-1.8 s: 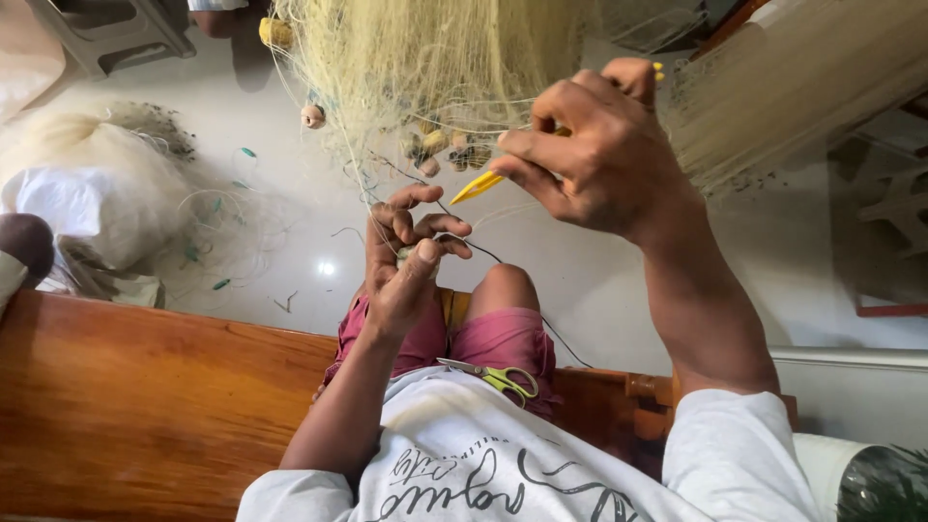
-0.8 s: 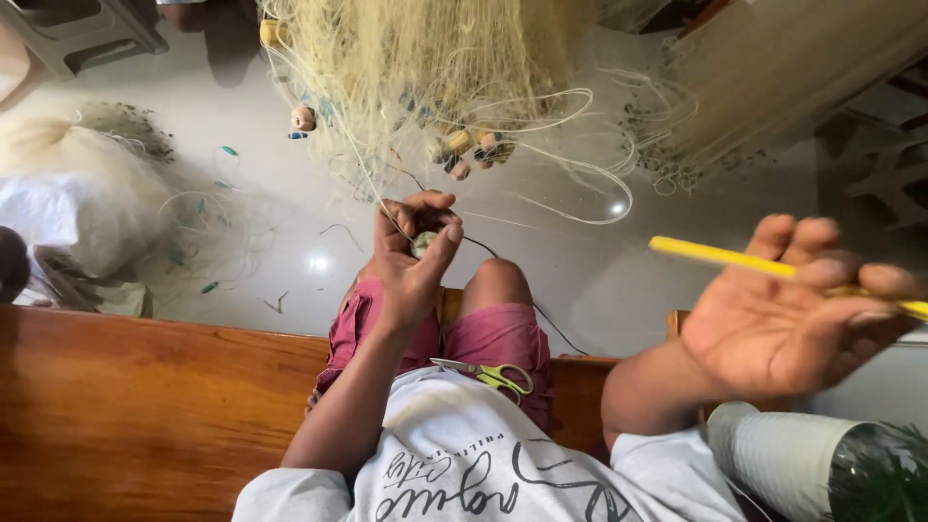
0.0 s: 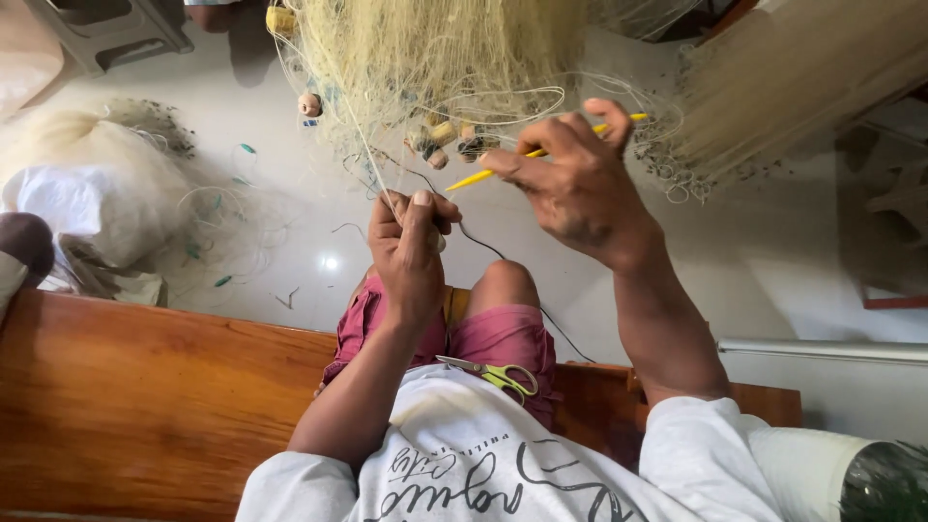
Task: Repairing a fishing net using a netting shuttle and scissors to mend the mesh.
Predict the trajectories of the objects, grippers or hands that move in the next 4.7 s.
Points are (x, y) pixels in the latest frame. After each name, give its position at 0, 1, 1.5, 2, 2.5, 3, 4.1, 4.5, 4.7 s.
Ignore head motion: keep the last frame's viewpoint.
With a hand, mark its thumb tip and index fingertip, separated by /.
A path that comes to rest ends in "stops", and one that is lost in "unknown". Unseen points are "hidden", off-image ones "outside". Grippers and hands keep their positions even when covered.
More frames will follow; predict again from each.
yellow netting shuttle: (545, 151) (567, 214) (531, 105) (537, 85) (505, 345) (514, 198) (529, 255) (602, 262) (608, 256)
pale yellow fishing net with cord: (435, 65) (441, 90) (435, 92) (420, 88) (430, 79) (427, 72) (451, 80) stops
left hand: (421, 194)/(411, 227) (447, 228)/(420, 235) (451, 235)/(426, 243) (457, 232)/(427, 239) (460, 222)/(405, 216) (423, 212)/(411, 221) (470, 232)/(443, 234) (486, 231)/(441, 229) (483, 221)/(443, 221)
right hand: (512, 167)/(484, 164) (523, 229)/(515, 241) (489, 108)/(461, 96) (496, 70)/(471, 72) (496, 382)/(470, 321) (501, 202)/(499, 186) (510, 266)/(509, 265) (561, 272)/(541, 260) (547, 257)/(536, 248)

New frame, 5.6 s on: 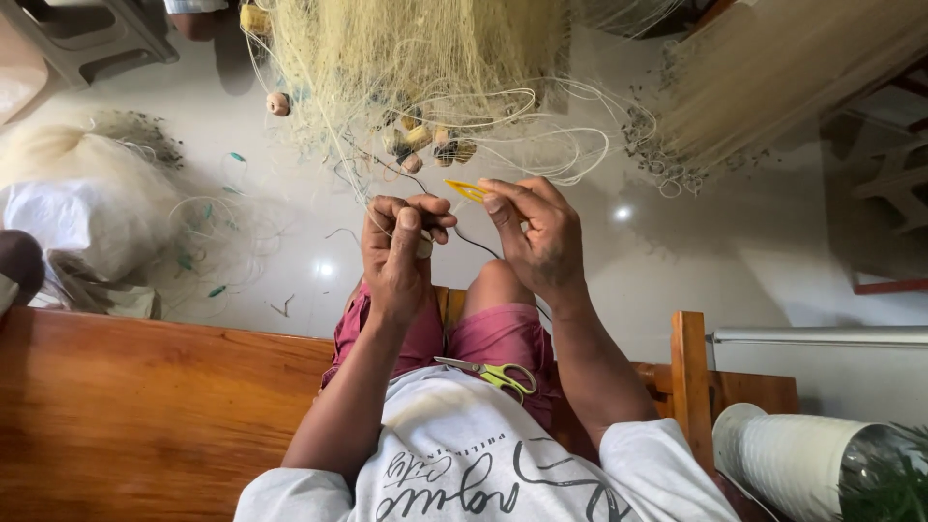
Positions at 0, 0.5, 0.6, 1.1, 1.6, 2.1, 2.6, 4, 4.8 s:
yellow netting shuttle: (490, 199) (485, 180) (484, 174) (756, 360) (505, 242) (483, 215) (626, 263) (509, 322) (495, 336)
pale barrel-shaped net float: (420, 244) (421, 242) (429, 244) (423, 242) (420, 244) hidden hidden (430, 257) (387, 242)
pale yellow fishing net with cord: (413, 65) (426, 62) (429, 65) (436, 65) (425, 65) (407, 62) (415, 71) (412, 80) (406, 44)
left hand: (407, 212)/(409, 219) (444, 218)/(432, 227) (456, 221)/(442, 230) (454, 221)/(420, 225) (411, 211)/(402, 225) (395, 202)/(406, 217) (426, 206)/(415, 224) (440, 219)/(426, 207) (438, 219)/(388, 230)
right hand: (494, 198)/(481, 183) (482, 190)/(491, 152) (462, 187)/(484, 143) (743, 379)/(710, 360) (507, 247)/(496, 233) (476, 211)/(463, 198) (617, 274)/(618, 254) (480, 315)/(466, 306) (477, 389)/(450, 311)

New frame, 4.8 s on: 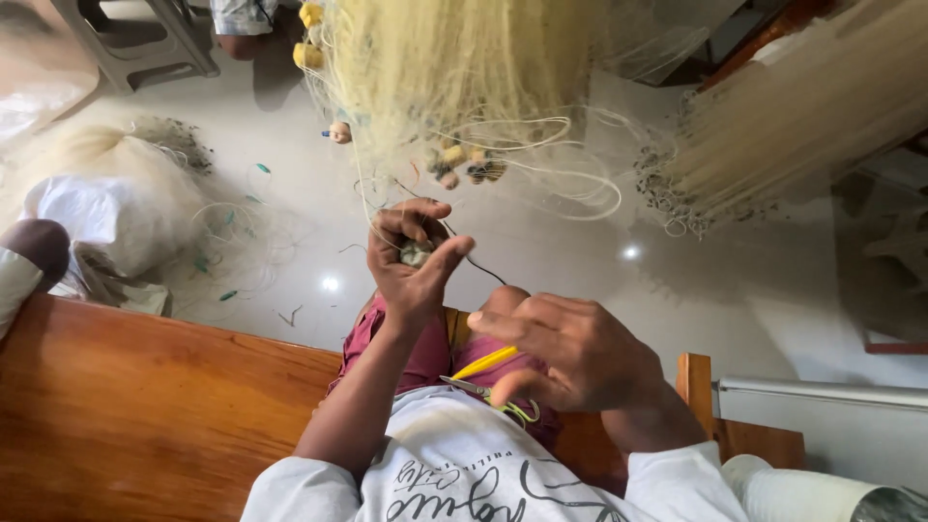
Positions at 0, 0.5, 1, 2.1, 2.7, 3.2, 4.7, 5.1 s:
yellow netting shuttle: (515, 349) (563, 176) (479, 196) (639, 380) (601, 435) (568, 181) (524, 366) (562, 386)
pale barrel-shaped net float: (416, 254) hidden hidden (425, 241) (441, 245) hidden hidden (451, 242)
pale yellow fishing net with cord: (452, 75) (460, 72) (457, 73) (455, 86) (459, 87) (454, 82) (467, 91) (463, 93)
left hand: (466, 236)/(418, 242) (430, 201)/(433, 223) (443, 198)/(453, 219) (460, 220)/(429, 238) (486, 236)/(441, 231) (433, 190)/(436, 217) (482, 210)/(449, 234) (483, 225)/(451, 227)
right hand: (495, 399)/(473, 322) (511, 188)/(514, 170) (474, 215)/(468, 172) (623, 395)/(618, 377) (600, 437)/(575, 417) (524, 186)/(519, 181) (534, 383)/(529, 371) (560, 392)/(545, 374)

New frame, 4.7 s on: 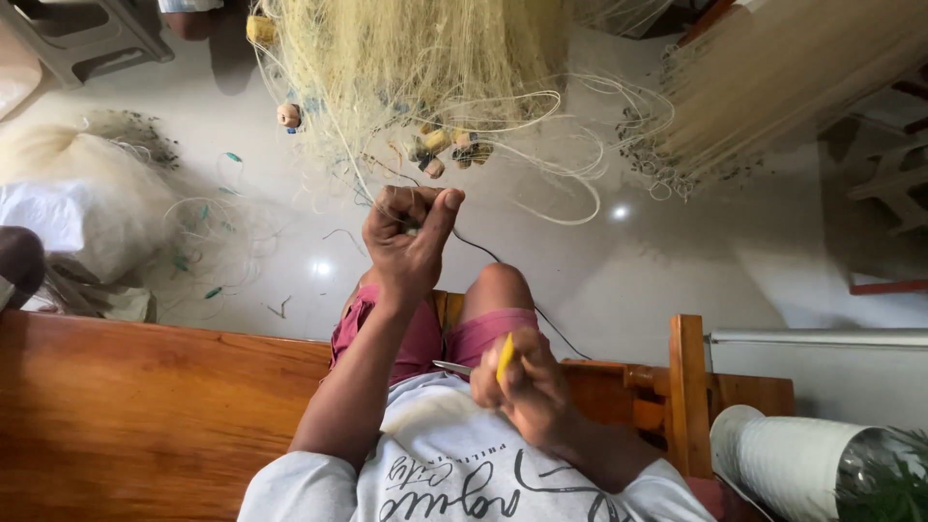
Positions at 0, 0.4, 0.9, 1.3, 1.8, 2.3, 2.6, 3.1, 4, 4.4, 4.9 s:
yellow netting shuttle: (506, 360) (542, 385) (561, 151) (509, 139) (644, 276) (682, 355) (575, 334) (574, 288) (467, 240) (467, 228) (473, 249)
green-handled scissors: (467, 371) (467, 371) (467, 371) (467, 371) (467, 371) (467, 371) (467, 371) (467, 371) (467, 371) (490, 374) (520, 325)
pale barrel-shaped net float: hidden (420, 233) hidden hidden hidden hidden (438, 221) (441, 243) hidden hidden hidden
pale yellow fishing net with cord: (420, 65) (416, 68) (403, 61) (401, 55) (428, 61) (438, 66) (442, 68) (436, 70) (422, 51) stops
left hand: (450, 197)/(417, 226) (453, 212)/(419, 217) (402, 181)/(401, 207) (398, 171)/(404, 192) (465, 182)/(479, 195) (466, 199)/(454, 220) (485, 189)/(451, 220) (482, 259)/(445, 231) (417, 191)/(423, 206) (409, 199)/(415, 204) (409, 204)/(417, 213)
right hand: (517, 378)/(511, 364) (541, 392)/(524, 373) (536, 158)/(495, 159) (475, 165)/(462, 146) (637, 297)/(609, 268) (689, 372)/(664, 348) (582, 348)/(552, 351) (581, 312)/(572, 290) (512, 351)/(506, 343) (512, 400)/(498, 366) (526, 347)/(527, 313)

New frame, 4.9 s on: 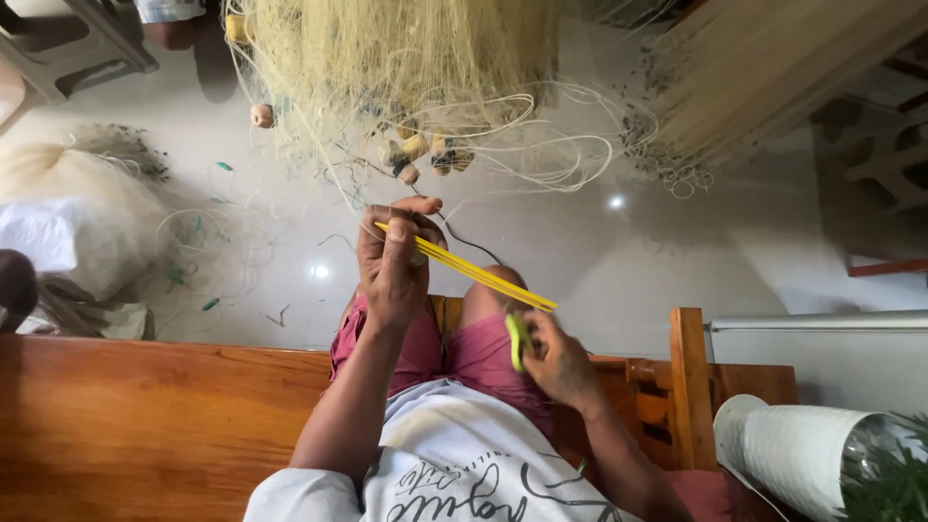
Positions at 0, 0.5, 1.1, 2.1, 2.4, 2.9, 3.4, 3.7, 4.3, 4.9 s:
yellow netting shuttle: (464, 265) (470, 279) (483, 292) (469, 233) (519, 227) (587, 239) (628, 259) (611, 250) (701, 273) (794, 253)
green-handled scissors: (516, 334) (566, 267) (524, 247) (499, 390) (493, 402) stops
pale barrel-shaped net float: hidden hidden hidden hidden (485, 234) (453, 241) (427, 246) (450, 259) (671, 272) (777, 251)
pale yellow fishing net with cord: (403, 70) (403, 75) (408, 79) (405, 33) (420, 33) (453, 53) (434, 83) (421, 78) (422, 37) (435, 41)
left hand: (397, 223)/(406, 231) (415, 245)/(419, 253) (430, 256)/(439, 263) (436, 211)/(451, 209) (518, 211)/(519, 212) (538, 227)/(551, 218) (417, 244)/(418, 239) (438, 252)/(447, 251) (592, 212)/(595, 200) (430, 239)/(440, 221)
right hand: (524, 355)/(523, 321) (565, 277)/(584, 247) (529, 255)/(534, 224) (511, 393)/(505, 385) (528, 347)/(521, 333) (586, 258)/(593, 232) (663, 240)/(656, 230) (643, 236)/(628, 228) (729, 262)/(717, 253) (834, 220)/(807, 218)

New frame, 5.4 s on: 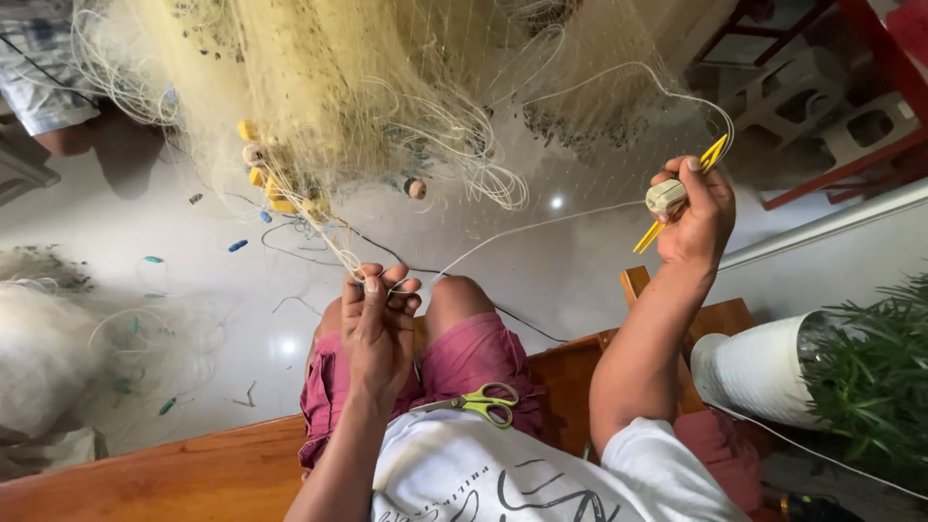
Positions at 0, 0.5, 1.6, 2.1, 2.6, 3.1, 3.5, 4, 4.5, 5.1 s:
yellow netting shuttle: (682, 194) (652, 194) (704, 180) (639, 178) (609, 191) (572, 188) (478, 310) (525, 406) (523, 394) (470, 225)
green-handled scissors: (476, 402) (476, 402) (476, 402) (476, 402) (476, 402) (476, 402) (476, 402) (469, 407) (474, 387) (442, 214)
pale barrel-shaped net float: (666, 196) (633, 202) (666, 223) (616, 211) (591, 218) (542, 196) (370, 175) stops
pale yellow fishing net with cord: (334, 90) (330, 105) (270, 85) (289, 93) (298, 95) (292, 95) (262, 99) (226, 95) (230, 107) (236, 105)
left hand: (369, 283)/(372, 269) (338, 279)/(345, 267) (397, 128)/(413, 125) (392, 171)/(396, 142) (345, 160)/(357, 159) (340, 197)/(351, 201) (332, 216)/(340, 211) (353, 207)/(342, 210) (318, 212)/(305, 222) (320, 232)/(304, 236)
right hand: (690, 158)/(672, 166) (659, 160)/(644, 167) (711, 153)/(696, 163) (644, 146)/(629, 153) (610, 157)/(596, 164) (573, 152)/(561, 160) (464, 323)/(468, 320) (489, 420)/(481, 404) (505, 396)/(478, 378) (451, 227)/(450, 189)

